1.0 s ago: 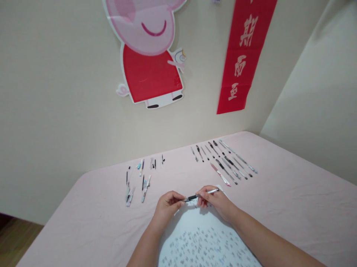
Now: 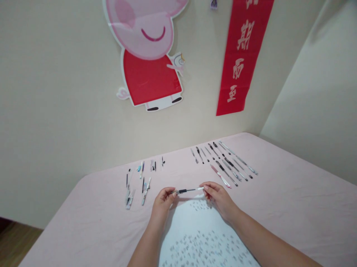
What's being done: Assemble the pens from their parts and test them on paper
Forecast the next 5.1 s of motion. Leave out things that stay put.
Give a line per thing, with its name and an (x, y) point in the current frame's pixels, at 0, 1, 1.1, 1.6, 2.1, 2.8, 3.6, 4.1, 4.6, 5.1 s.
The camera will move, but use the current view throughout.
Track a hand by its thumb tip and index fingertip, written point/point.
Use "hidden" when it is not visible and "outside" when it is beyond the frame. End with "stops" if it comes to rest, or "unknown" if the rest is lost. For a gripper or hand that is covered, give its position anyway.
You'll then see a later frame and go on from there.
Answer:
clear pen with black grip: (190, 191) (189, 178) (189, 175) (188, 159) stops
clear pen barrel: (162, 162) (162, 162) (162, 162) (162, 162) (162, 162) (162, 162) (161, 164) (169, 179) (169, 181) (169, 187)
left hand: (176, 192)/(174, 190) (183, 198)/(183, 194) (183, 198)/(184, 194) (182, 199)/(184, 195) (182, 199)/(184, 195) (180, 197)/(183, 195) (175, 191)/(175, 188) (172, 191)/(172, 188) unknown
right hand: (203, 187)/(200, 187) (195, 188)/(189, 190) (195, 185)/(190, 187) (193, 169)/(189, 169) (193, 168)/(188, 167) (177, 172)/(173, 171) (162, 174)/(159, 169) (170, 190)/(166, 184) (175, 183)/(174, 186) (173, 186)/(170, 183)

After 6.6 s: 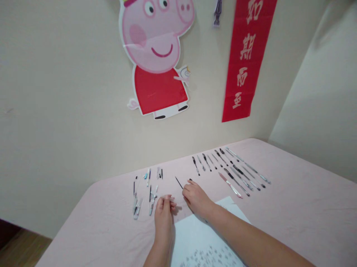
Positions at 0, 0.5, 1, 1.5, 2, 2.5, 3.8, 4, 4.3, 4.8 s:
clear pen barrel: (168, 198) (166, 198) (157, 198) (159, 197) (160, 198) (160, 198) (174, 200) (174, 200) (173, 199) (171, 199)
thin black ink refill: (180, 183) (176, 189) (178, 180) (184, 191) (184, 192) (184, 192) (174, 198) (174, 198) (173, 198) hidden
left hand: (169, 194)/(171, 197) (168, 194)/(171, 197) (168, 194)/(166, 196) (166, 194)/(166, 197) (166, 194)/(166, 197) (169, 194)/(167, 197) (184, 200)/(184, 200) (184, 200)/(182, 199) (182, 198)/(180, 199) (180, 197)/(178, 197)
right hand: (186, 195)/(184, 198) (188, 192)/(184, 192) (190, 188)/(183, 187) (194, 191)/(195, 193) (194, 192)/(195, 194) (194, 192)/(195, 194) (186, 201)/(179, 189) (186, 202)/(179, 191) (193, 181)/(189, 181) (193, 187)/(188, 184)

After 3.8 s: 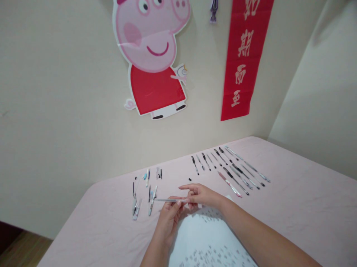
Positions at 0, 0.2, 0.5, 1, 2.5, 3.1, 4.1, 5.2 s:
small black pen end plug: (190, 179) (190, 179) (190, 179) (190, 181) (184, 193) stops
left hand: (183, 200)/(183, 201) (182, 200)/(181, 200) (181, 199)/(179, 199) stops
right hand: (185, 202)/(178, 189) (185, 202)/(178, 191) (192, 181)/(189, 180) (193, 187)/(187, 184) (183, 196)/(186, 193) (183, 198)/(183, 196) (183, 198)/(182, 198) (183, 195)/(189, 202)

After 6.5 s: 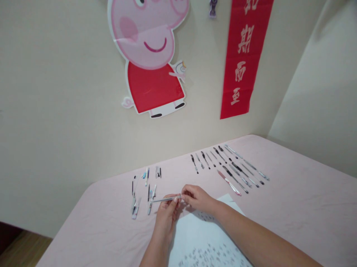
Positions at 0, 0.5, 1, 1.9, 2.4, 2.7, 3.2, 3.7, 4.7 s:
clear pen barrel: (167, 200) (167, 199) (167, 199) (168, 199) (169, 199) (170, 199) (179, 196) (195, 193) (224, 209)
small black pen end plug: (182, 196) (181, 196) (181, 196) hidden hidden hidden (186, 213) (203, 204) (233, 201)
left hand: (179, 198)/(176, 196) (179, 198)/(177, 196) (179, 198)/(177, 196) (179, 198)/(177, 197) (180, 199)/(177, 196) (180, 198)/(178, 197) (186, 201)/(187, 202) (189, 204)/(193, 215) (193, 210)/(197, 218)
right hand: (181, 197)/(184, 200) (182, 198)/(183, 200) (181, 198)/(183, 200) (180, 195)/(188, 204) (181, 194)/(189, 204) (181, 193)/(188, 203) (187, 198)/(174, 188) (187, 189)/(183, 187) (215, 219)/(215, 221)

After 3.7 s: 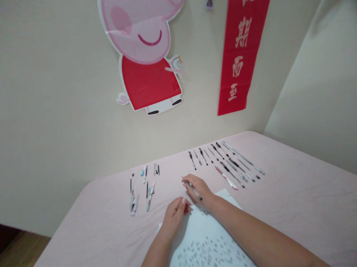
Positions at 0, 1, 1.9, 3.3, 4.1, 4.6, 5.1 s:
clear pen barrel: (193, 189) (221, 203) (219, 205) (221, 203) (192, 192) (189, 193) (190, 196)
small black pen end plug: (201, 199) (230, 195) (227, 199) (234, 202) (188, 204) (186, 208) (191, 209)
clear pen cap: hidden (187, 188) (187, 188) (187, 188) (187, 194) (186, 198) (181, 198)
left hand: (187, 199)/(191, 210) (191, 206)/(195, 213) (191, 205)/(194, 213) (191, 205)/(193, 213) (186, 201)/(189, 205) (185, 198)/(185, 198) (183, 199)/(184, 194)
right hand: (185, 185)/(181, 184) (213, 213)/(212, 215) (214, 216)/(211, 219) (208, 206)/(207, 209) (194, 193)/(188, 183) (191, 193)/(186, 180) (182, 203)/(182, 188)

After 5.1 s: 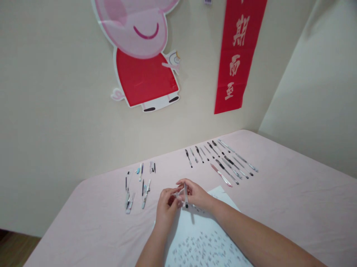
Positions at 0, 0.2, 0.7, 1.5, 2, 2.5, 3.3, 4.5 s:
clear pen barrel: (186, 194) (189, 189) (191, 183) (189, 186) (188, 187) (189, 187) (184, 185) (187, 173)
small black pen end plug: (187, 206) (194, 198) (205, 172) (201, 175) (199, 175) (199, 176) (197, 173) hidden
clear pen cap: (177, 195) (177, 195) (176, 196) (179, 197) (179, 197) (180, 198) (173, 196) (186, 165)
left hand: (179, 196)/(179, 191) (178, 196)/(178, 194) (179, 197)/(180, 197) (181, 199)/(183, 198) (180, 199)/(183, 199) (181, 200)/(184, 201) (176, 196)/(177, 196) (177, 197)/(176, 191)
right hand: (177, 200)/(177, 185) (181, 187)/(178, 183) (185, 181)/(187, 187) (181, 187)/(185, 191) (179, 189)/(185, 192) (179, 191)/(184, 193) (190, 174)/(189, 178) (189, 181)/(184, 176)

